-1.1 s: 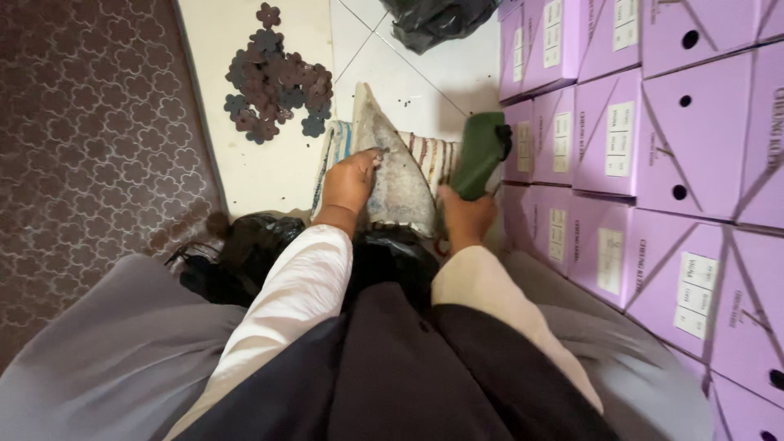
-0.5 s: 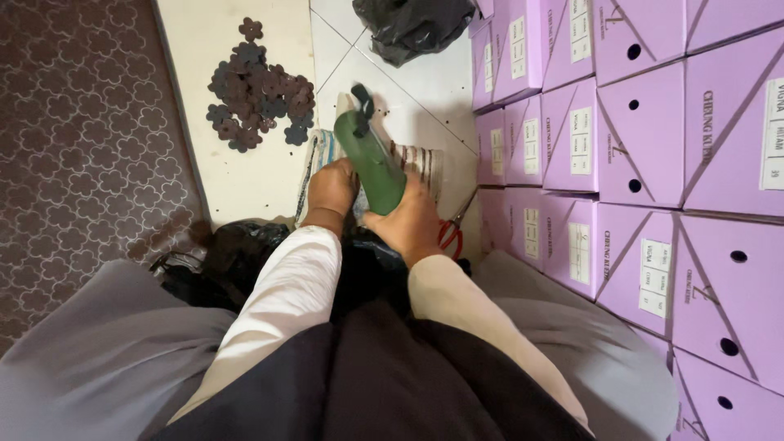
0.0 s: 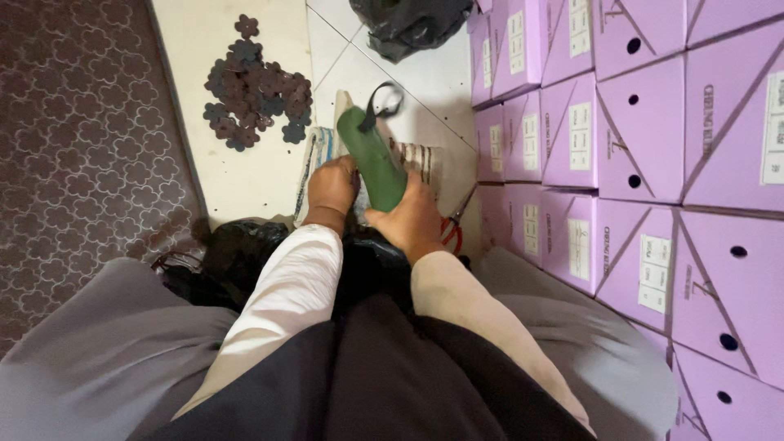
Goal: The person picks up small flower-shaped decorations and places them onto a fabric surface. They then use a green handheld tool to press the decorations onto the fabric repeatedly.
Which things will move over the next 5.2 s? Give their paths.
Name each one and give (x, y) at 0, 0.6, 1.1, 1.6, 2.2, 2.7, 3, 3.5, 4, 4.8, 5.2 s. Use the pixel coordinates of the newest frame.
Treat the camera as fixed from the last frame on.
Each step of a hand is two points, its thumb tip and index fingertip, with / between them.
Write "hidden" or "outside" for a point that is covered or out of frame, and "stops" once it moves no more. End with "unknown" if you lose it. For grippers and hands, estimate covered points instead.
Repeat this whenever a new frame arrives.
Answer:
green shoe last with black strap: (372, 160) (372, 157) (383, 140) (372, 145) (375, 167) (370, 170) (417, 142) (416, 95) (428, 43) outside (436, 74)
black plastic bag: (410, 21) (410, 21) (410, 21) (410, 21) (410, 21) (410, 21) (410, 21) outside outside outside outside
small dark flower cutout: hidden hidden hidden hidden hidden hidden (359, 168) (354, 177) (350, 201) (347, 206) (353, 181)
left hand: (352, 168)/(351, 166) (348, 171)/(350, 166) (350, 170)/(357, 160) (351, 168)/(347, 170) (351, 166)/(347, 170) (352, 168)/(349, 168) (352, 172)/(359, 163) (350, 186)/(356, 180) (344, 215)/(348, 203) (345, 230)/(347, 211) (347, 196)/(352, 189)
right hand: (367, 212)/(406, 169) (365, 208)/(404, 162) (368, 195)/(406, 157) (358, 201)/(401, 151) (369, 215)/(401, 175) (368, 218)/(398, 172) (391, 180)/(427, 171) (389, 117)/(429, 117) (404, 65)/(444, 68) outside/(429, 13) (414, 112)/(450, 102)

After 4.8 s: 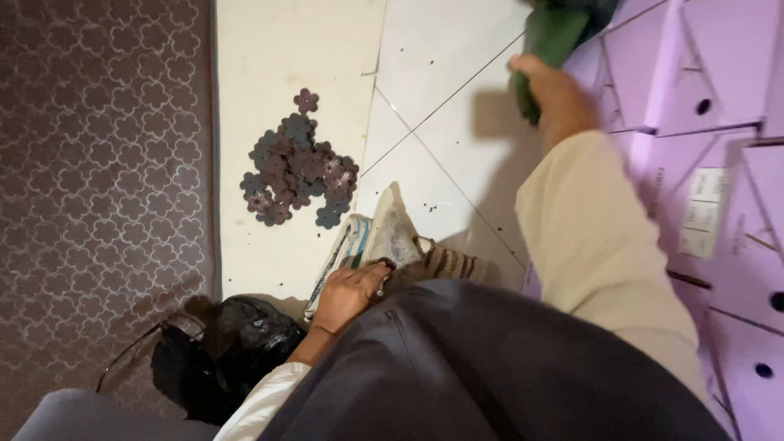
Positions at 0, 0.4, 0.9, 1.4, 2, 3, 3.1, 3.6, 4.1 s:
green shoe last with black strap: (548, 49) (515, 159) (524, 262) (531, 303) stops
small dark flower cutout: (385, 265) (398, 239) (410, 218) (410, 228) (406, 230) (416, 174) (423, 158) (455, 167) (447, 164)
thin metal hole punch: hidden hidden hidden hidden (409, 238) (424, 197) (436, 196) (466, 201) (460, 199)
left hand: (377, 289)/(384, 271) (388, 253)/(395, 246) (403, 226)/(410, 218) (402, 230)/(404, 220) (405, 228)/(406, 214) (417, 172)/(414, 159) (421, 164)/(420, 152) (441, 181)/(446, 162) (433, 178)/(430, 161)
right hand: (517, 62)/(522, 80) (480, 179)/(522, 175) (492, 269)/(539, 270) (404, 244)/(406, 229) (410, 243)/(413, 233) (425, 213)/(431, 202) (441, 210)/(446, 198) (475, 214)/(479, 214) (464, 214)/(468, 205)

